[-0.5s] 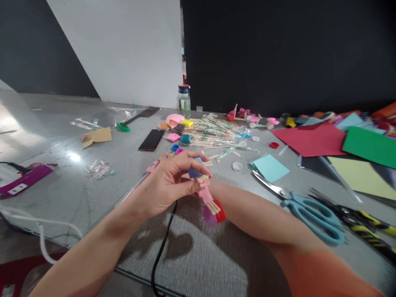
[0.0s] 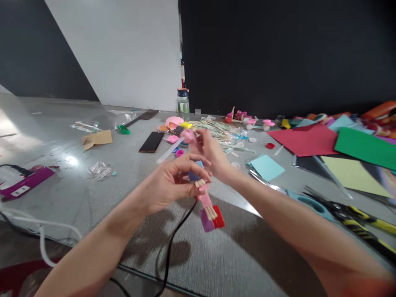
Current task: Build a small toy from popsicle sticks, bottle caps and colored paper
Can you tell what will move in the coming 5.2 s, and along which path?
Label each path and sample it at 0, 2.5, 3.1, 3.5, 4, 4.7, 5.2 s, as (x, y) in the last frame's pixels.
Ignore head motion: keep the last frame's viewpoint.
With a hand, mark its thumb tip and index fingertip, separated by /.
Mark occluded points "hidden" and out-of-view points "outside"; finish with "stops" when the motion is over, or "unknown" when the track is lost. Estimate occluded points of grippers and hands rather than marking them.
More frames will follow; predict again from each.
pink toy with bottle cap wheels: (205, 199) (226, 222) (225, 221) (224, 220) (225, 220) (225, 227) (194, 217)
pink hot glue gun: (187, 137) hidden hidden hidden hidden (290, 161) (172, 145)
left hand: (210, 190)/(210, 186) (231, 208)/(227, 202) (231, 207)/(231, 199) (230, 209)/(230, 201) (230, 206)/(230, 200) (231, 217)/(232, 207) (199, 206)/(200, 202)

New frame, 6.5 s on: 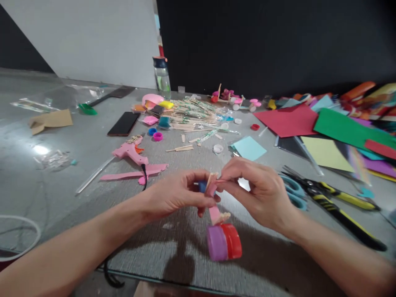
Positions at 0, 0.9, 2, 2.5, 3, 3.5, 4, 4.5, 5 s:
left hand: (219, 204)/(214, 198) (218, 205)/(222, 200) (224, 201)/(210, 200) (228, 198)/(214, 201) (221, 194)/(214, 202) (216, 197)/(216, 197) (221, 199)/(216, 200) (219, 197)/(213, 202) (221, 195)/(217, 199)
right hand: (217, 183)/(222, 188) (211, 186)/(215, 191) (216, 186)/(221, 192) (215, 186)/(220, 191) (216, 183)/(223, 178) (211, 188)/(209, 179) (210, 184)/(212, 190) (212, 178)/(208, 170) (219, 181)/(212, 182)

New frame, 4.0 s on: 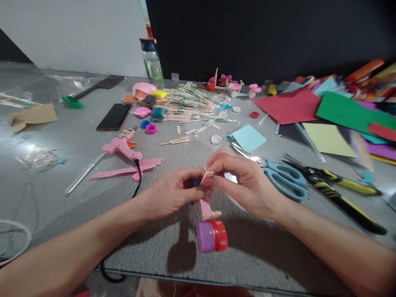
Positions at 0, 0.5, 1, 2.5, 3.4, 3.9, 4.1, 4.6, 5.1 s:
pink toy with bottle cap wheels: (206, 210) (207, 210) (207, 208) (205, 174) stops
left hand: (219, 194)/(214, 194) (217, 191)/(211, 196) (220, 189)/(215, 193) (201, 176)/(199, 176) (201, 179)/(200, 183) (203, 178)/(201, 182) (202, 179)/(197, 182) (203, 178)/(204, 179) (203, 180)/(203, 170)
right hand: (207, 178)/(209, 185) (209, 171)/(204, 163) (216, 175)/(209, 176) (221, 180)/(216, 174) (210, 180)/(206, 179) (215, 181)/(209, 181) (211, 183)/(205, 181) (212, 181)/(206, 178) (231, 163)/(225, 167)

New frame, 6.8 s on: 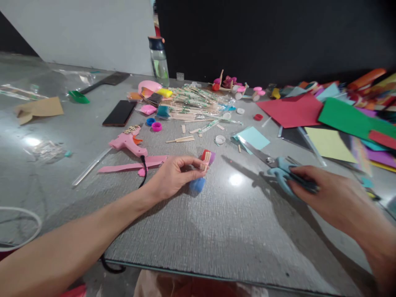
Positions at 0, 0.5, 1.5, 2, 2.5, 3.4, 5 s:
pink toy with bottle cap wheels: (203, 171) (202, 171) (202, 173) (200, 165) (201, 162) (206, 173) (221, 161)
blue-handled scissors: (277, 166) (250, 186) (246, 179) (264, 164) (276, 162) (314, 169) (314, 169)
left hand: (207, 174)/(205, 176) (206, 179)/(209, 177) (209, 178)/(209, 181) (203, 170)/(207, 172) (202, 174)/(194, 164) (201, 168)/(198, 162) (156, 131)/(153, 122)
right hand: (291, 182)/(289, 174) (264, 202)/(263, 188) (264, 183)/(268, 189) (272, 172)/(284, 177) (268, 169)/(267, 169) (218, 183)/(218, 174) (227, 182)/(225, 183)

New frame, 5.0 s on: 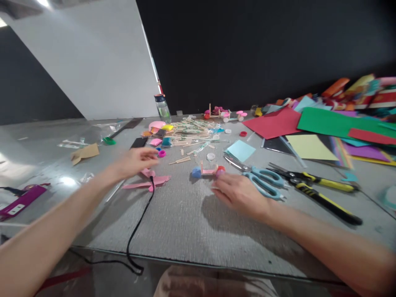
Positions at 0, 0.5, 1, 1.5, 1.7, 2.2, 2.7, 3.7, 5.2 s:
left hand: (159, 157)/(158, 151) (207, 168)/(203, 160) (201, 168)/(205, 162) (203, 169)/(202, 162) (203, 172)/(203, 168) (202, 174)/(205, 170) (203, 174)/(205, 170) (203, 175)/(208, 169) (207, 171)/(208, 171)
right hand: (213, 188)/(215, 190) (221, 176)/(223, 172) (221, 175)/(225, 175) (222, 172)/(219, 163) (216, 180)/(211, 171) (211, 186)/(207, 171) (211, 185)/(210, 172) (226, 171)/(224, 169) (223, 173)/(221, 170)

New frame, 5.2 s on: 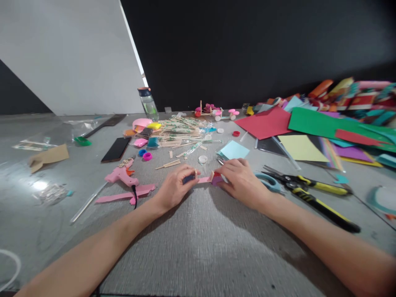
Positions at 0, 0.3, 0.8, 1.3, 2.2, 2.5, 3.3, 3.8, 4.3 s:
left hand: (200, 178)/(201, 178) (195, 185)/(193, 168) (188, 188)/(192, 179) (186, 186)/(189, 173) (191, 183)/(192, 171) (168, 159)/(178, 164) (143, 169)/(142, 166) (112, 187)/(117, 184) (123, 182)/(135, 180)
right hand: (218, 179)/(216, 176) (219, 179)/(216, 169) (202, 219)/(202, 218) stops

